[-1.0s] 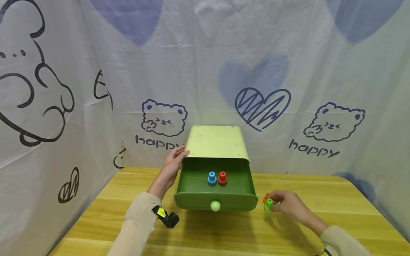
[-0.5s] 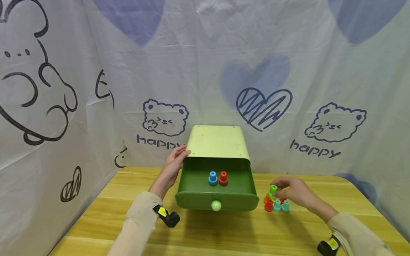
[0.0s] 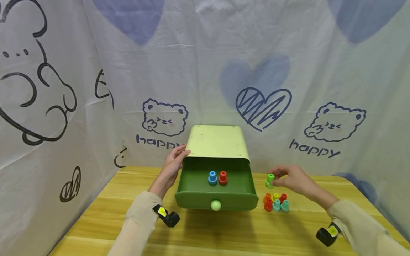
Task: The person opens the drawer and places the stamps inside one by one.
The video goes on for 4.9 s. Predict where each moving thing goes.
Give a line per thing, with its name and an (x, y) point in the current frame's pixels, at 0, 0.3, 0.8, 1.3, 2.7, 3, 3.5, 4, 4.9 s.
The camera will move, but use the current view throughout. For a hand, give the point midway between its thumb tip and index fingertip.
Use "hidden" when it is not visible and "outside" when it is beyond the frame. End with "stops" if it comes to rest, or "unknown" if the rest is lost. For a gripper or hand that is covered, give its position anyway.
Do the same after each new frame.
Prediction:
green stamp: (270, 181) (268, 173) (261, 164) (256, 162) (232, 178) (230, 177) stops
right hand: (264, 177) (262, 169) (255, 160) (251, 159) (228, 175) stops

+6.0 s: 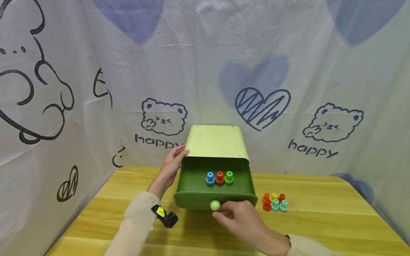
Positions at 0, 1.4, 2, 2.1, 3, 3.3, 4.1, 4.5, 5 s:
green top drawer: (215, 195) (215, 171) (215, 166) stops
right hand: (212, 210) (211, 181) (211, 174) (211, 173) (211, 172) (212, 181) (211, 190) (211, 193) (212, 197)

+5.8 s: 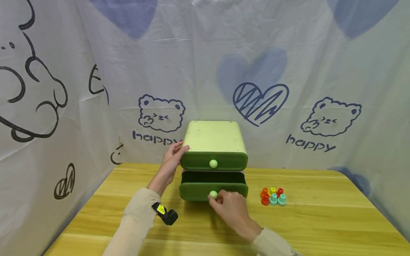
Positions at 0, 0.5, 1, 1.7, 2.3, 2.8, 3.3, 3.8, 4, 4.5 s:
green middle drawer: (213, 190) (212, 195) (213, 201) (213, 209) stops
right hand: (212, 197) (210, 205) (210, 212) (210, 220) (210, 227) (224, 213) (251, 188) (278, 182) (280, 185) (278, 190)

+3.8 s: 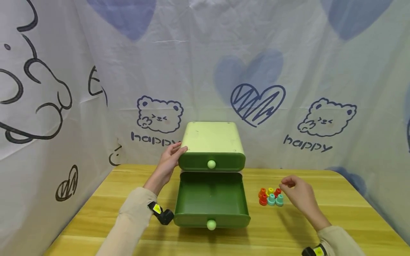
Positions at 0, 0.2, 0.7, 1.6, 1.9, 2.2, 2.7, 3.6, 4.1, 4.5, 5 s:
teal stamp: (280, 201) (280, 201) (279, 201) (279, 199) (280, 200) (281, 198) (274, 193) (256, 186) (249, 185) (240, 187) (229, 192)
right hand: (275, 182) (278, 185) (276, 190) (274, 196) (275, 195) (277, 193) (269, 188) (252, 182) (243, 181) (235, 183) (225, 189)

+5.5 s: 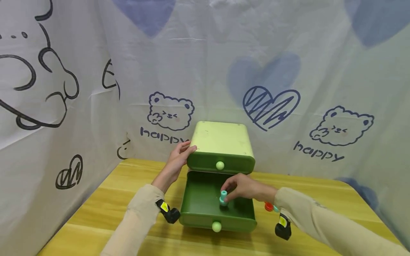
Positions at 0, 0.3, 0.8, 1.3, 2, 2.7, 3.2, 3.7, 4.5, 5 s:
right hand: (221, 193) (218, 195) (214, 194) (220, 187) (249, 174) (269, 178) (273, 189) (274, 194) (272, 200) (273, 201)

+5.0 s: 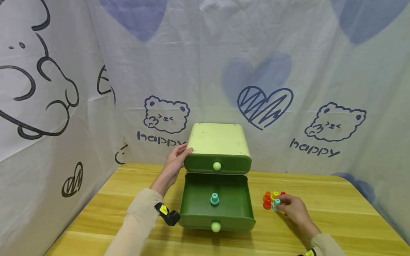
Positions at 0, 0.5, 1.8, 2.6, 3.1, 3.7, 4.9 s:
teal stamp: (275, 205) (277, 204) (270, 193) (263, 191) (259, 186) (251, 186) (228, 197)
right hand: (271, 200) (273, 199) (265, 190) (258, 187) (253, 183) (245, 182) (226, 193)

